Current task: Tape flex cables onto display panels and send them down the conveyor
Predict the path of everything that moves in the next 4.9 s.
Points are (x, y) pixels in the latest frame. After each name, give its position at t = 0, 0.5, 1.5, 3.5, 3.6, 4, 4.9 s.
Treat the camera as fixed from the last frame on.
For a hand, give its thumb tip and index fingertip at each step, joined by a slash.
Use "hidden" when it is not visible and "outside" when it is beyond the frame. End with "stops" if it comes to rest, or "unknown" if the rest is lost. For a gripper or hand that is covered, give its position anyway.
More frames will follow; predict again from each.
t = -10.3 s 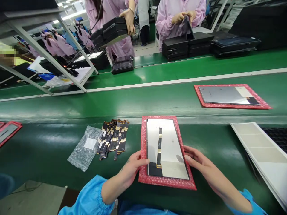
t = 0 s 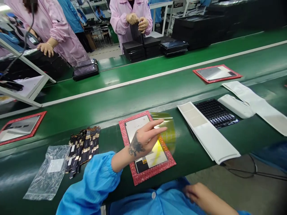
clear sheet of yellow tape strips: (162, 136) (165, 128) (193, 116) hidden (193, 121) stops
black tweezers: hidden (187, 127) (226, 142) hidden (154, 143) (143, 145) (147, 153)
black and gold flex cable: hidden hidden hidden hidden (100, 153) (143, 137) (144, 141)
left hand: (156, 132)/(166, 129) (161, 135)/(169, 129) (188, 112)/(199, 115) (80, 150)/(80, 156) (95, 148)/(97, 153) (136, 146)/(138, 147) (141, 168)/(145, 165)

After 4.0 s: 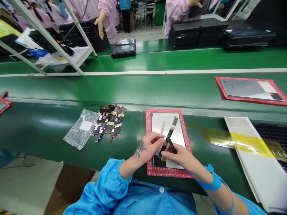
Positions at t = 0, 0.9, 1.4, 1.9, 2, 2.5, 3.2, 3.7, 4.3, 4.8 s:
clear sheet of yellow tape strips: (240, 142) (240, 142) (240, 142) (240, 142) (240, 142) (240, 142) (240, 142) (237, 139) (237, 140) (227, 136)
black tweezers: (171, 144) (168, 152) (167, 153) (166, 154) (166, 154) (172, 147) (216, 125) (209, 124) (208, 125) (251, 137)
black and gold flex cable: (169, 135) (166, 138) (165, 138) (166, 139) (166, 139) (164, 139) (165, 142) stops
left hand: (163, 141)/(163, 143) (159, 164)/(163, 162) (159, 164)/(163, 162) (158, 165)/(163, 161) (158, 165)/(163, 161) (158, 165)/(164, 160) (190, 143)/(192, 130) (193, 146)/(193, 131) (194, 146)/(194, 130) (194, 141)/(193, 131)
right hand: (161, 151)/(166, 154) (165, 153)/(168, 158) (165, 154)/(167, 158) (165, 155)/(167, 159) (165, 155)/(167, 159) (170, 148)/(172, 150) (211, 123)/(203, 122) (201, 121)/(203, 124) (199, 122)/(201, 125) (235, 131)/(228, 131)

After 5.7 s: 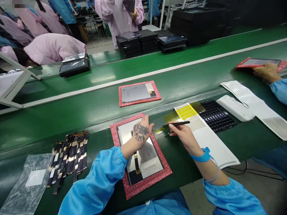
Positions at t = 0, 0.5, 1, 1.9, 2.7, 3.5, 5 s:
black tweezers: (176, 124) (171, 124) (170, 124) (154, 159) (150, 162) (151, 161) (166, 163)
small piece of yellow tape: hidden hidden (156, 128) (132, 172) (126, 169) (127, 167) hidden
left hand: (154, 126)/(153, 122) (163, 148)/(161, 134) (162, 147)/(161, 134) (131, 175)/(135, 168) (132, 182)/(135, 174) (132, 181)/(135, 174) (140, 181)/(141, 169)
right hand: (169, 124)/(167, 124) (163, 126)/(166, 126) (163, 126)/(166, 125) (147, 159)/(154, 157) (143, 163)/(149, 162) (143, 164)/(149, 162) (156, 159)/(156, 161)

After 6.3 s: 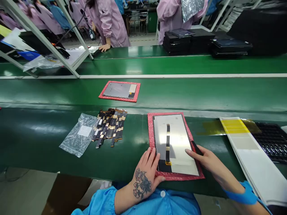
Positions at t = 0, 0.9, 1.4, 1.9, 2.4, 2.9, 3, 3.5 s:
display panel on pink bubble wrap: (174, 145) (181, 91) (171, 89) stops
display panel on pink bubble wrap: (120, 91) (114, 77) (109, 66) (214, 198) (172, 146) stops
black tweezers: (196, 149) (185, 120) (179, 107) (247, 138) (237, 140) (205, 137) (206, 140) (192, 150)
black and gold flex cable: (168, 144) (178, 88) (169, 85) stops
black and gold flex cable: hidden hidden hidden hidden hidden hidden (114, 130) (133, 131)
small piece of yellow tape: (168, 163) (164, 88) (156, 82) stops
right hand: (185, 149)/(184, 150) (175, 96)/(177, 97) (170, 104)/(169, 105) (260, 122)/(225, 127) (229, 138)/(222, 135) (200, 135)/(192, 133) (199, 136)/(191, 134) (180, 149)/(177, 150)

